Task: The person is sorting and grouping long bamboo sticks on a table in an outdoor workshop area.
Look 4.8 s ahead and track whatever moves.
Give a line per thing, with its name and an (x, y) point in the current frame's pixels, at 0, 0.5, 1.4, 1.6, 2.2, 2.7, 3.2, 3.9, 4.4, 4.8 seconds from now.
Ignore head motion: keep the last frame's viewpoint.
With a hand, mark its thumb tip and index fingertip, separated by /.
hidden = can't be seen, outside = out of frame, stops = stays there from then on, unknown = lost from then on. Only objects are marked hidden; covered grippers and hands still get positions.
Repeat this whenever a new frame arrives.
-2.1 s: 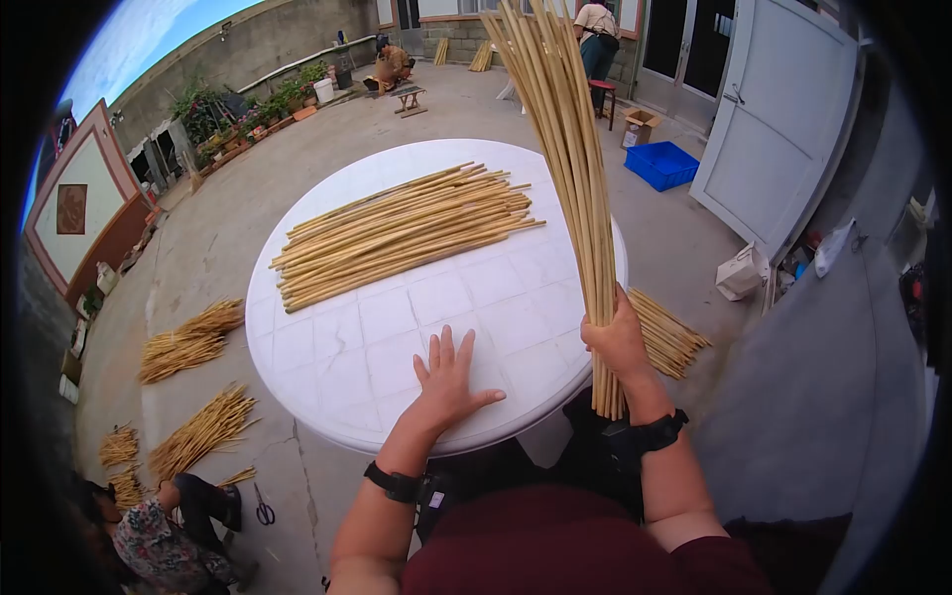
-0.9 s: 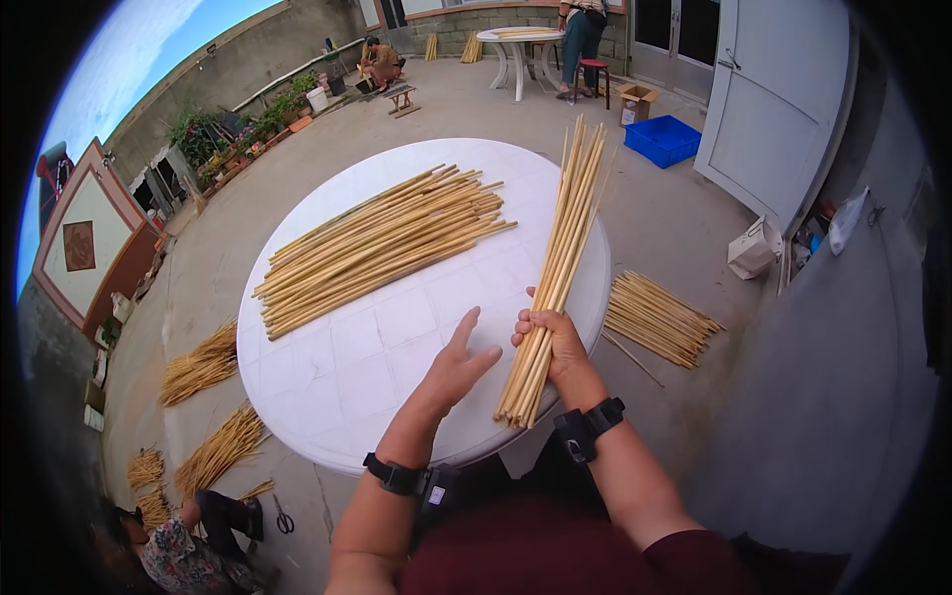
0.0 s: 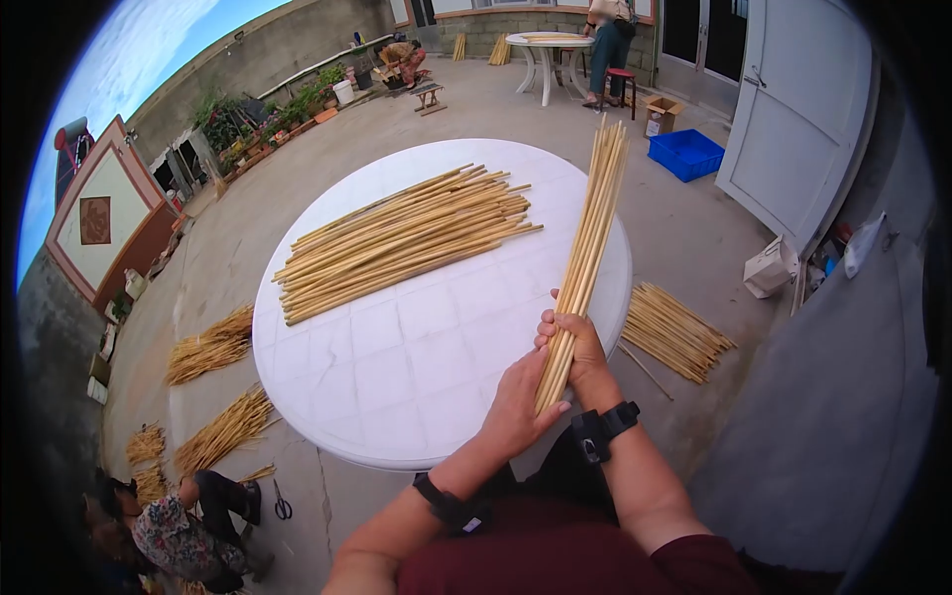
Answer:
slim bundle of bamboo sticks: (583, 263) (580, 279) (579, 278) (578, 285) (576, 280) (570, 277) (567, 266) (599, 252) (574, 253) (576, 257)
large bundle of thick bamboo sticks: (399, 239) (399, 239) (399, 239) (399, 239) (404, 240) (403, 237) (414, 250) (413, 267) (415, 285) (415, 293)
left hand: (563, 406)/(541, 348) (548, 393)/(537, 339) (444, 341)/(432, 303) (437, 331)/(428, 293) (392, 284)/(394, 235) (411, 237)/(397, 200) (370, 213)/(358, 211) (358, 251)/(355, 249) (351, 277)/(340, 279) (354, 280)/(338, 283)
right hand: (557, 317)/(554, 293) (559, 316)/(555, 293) (560, 313)/(556, 291) (560, 314)/(556, 293) (559, 314)/(553, 294) (558, 313)/(551, 295) (560, 314)/(550, 299) (594, 306)/(623, 268) (555, 292)/(585, 250) (556, 289)/(594, 248)

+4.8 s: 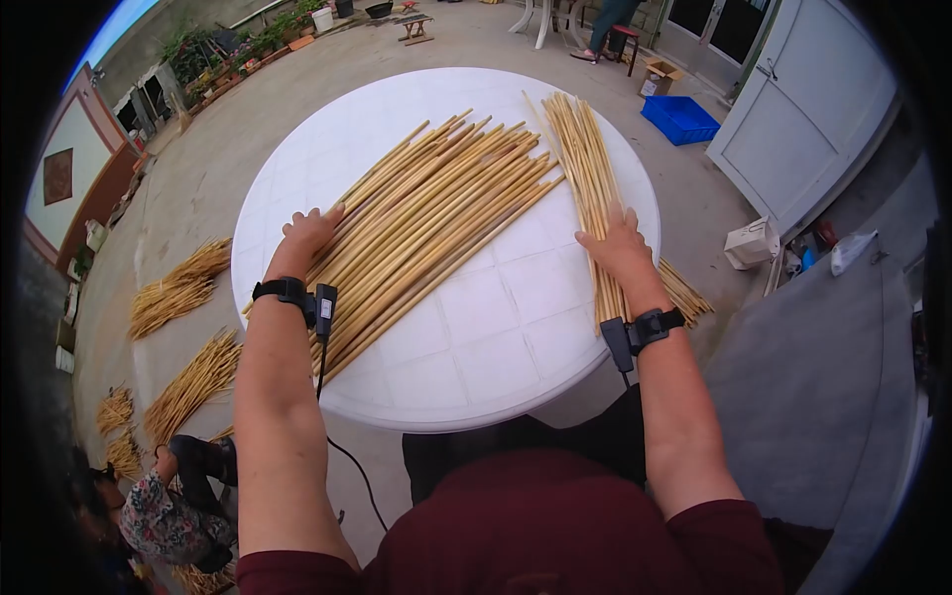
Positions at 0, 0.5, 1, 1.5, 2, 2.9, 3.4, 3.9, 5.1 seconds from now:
slim bundle of bamboo sticks: (601, 208) (603, 209) (597, 206) (624, 201) (655, 263) (669, 353) (719, 336) (712, 331) (509, 139)
left hand: (342, 213)/(321, 215) (352, 211)/(320, 194) (460, 290)/(437, 217) (482, 267)/(464, 206) (628, 292)/(611, 232) unknown
right hand: (578, 239)/(618, 201) (576, 256)/(613, 209) (589, 248)/(605, 208) (639, 246)/(648, 204) (657, 328)/(675, 291) (672, 344)/(667, 343) (730, 349)/(726, 338) (747, 350)/(742, 335) (587, 128)/(560, 107)

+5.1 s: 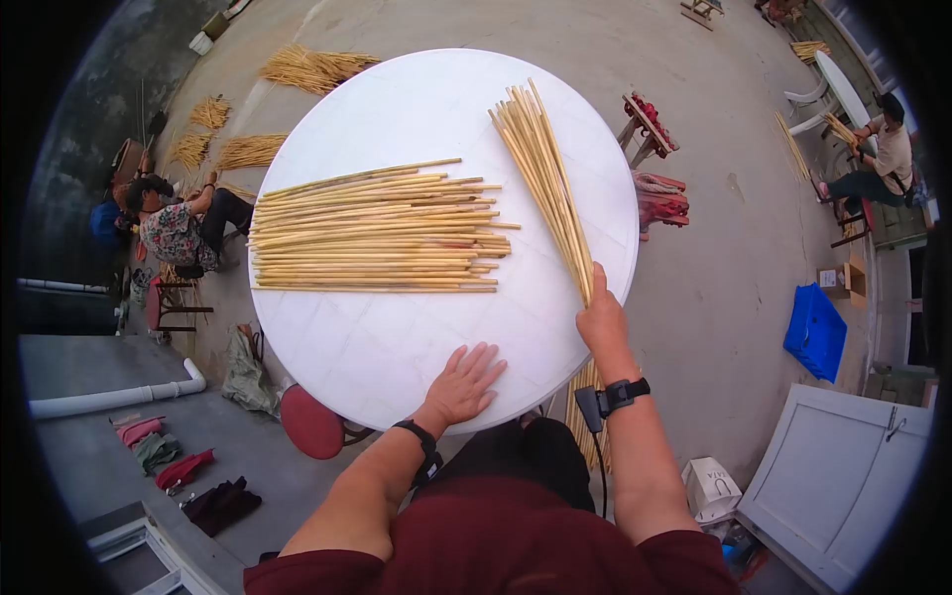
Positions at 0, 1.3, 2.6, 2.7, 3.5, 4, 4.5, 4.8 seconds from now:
slim bundle of bamboo sticks: (565, 226) (491, 184) (493, 208) stops
large bundle of thick bamboo sticks: (372, 232) (356, 266) (362, 273) (363, 272) (392, 321) (512, 403) (684, 464) (720, 385)
left hand: (491, 393)/(503, 362) (360, 226)/(359, 209) (361, 248)/(363, 215) (358, 257)/(363, 218) (348, 358)/(367, 316) (469, 437)/(491, 388) (665, 486)/(706, 453) (701, 430)/(741, 357)
right hand: (591, 309)/(599, 263) (547, 265)/(534, 215) (354, 367)/(358, 361) (350, 358)/(357, 353) (352, 349)/(356, 327) (469, 432)/(475, 405) (669, 494)/(684, 453) (705, 442)/(727, 368)

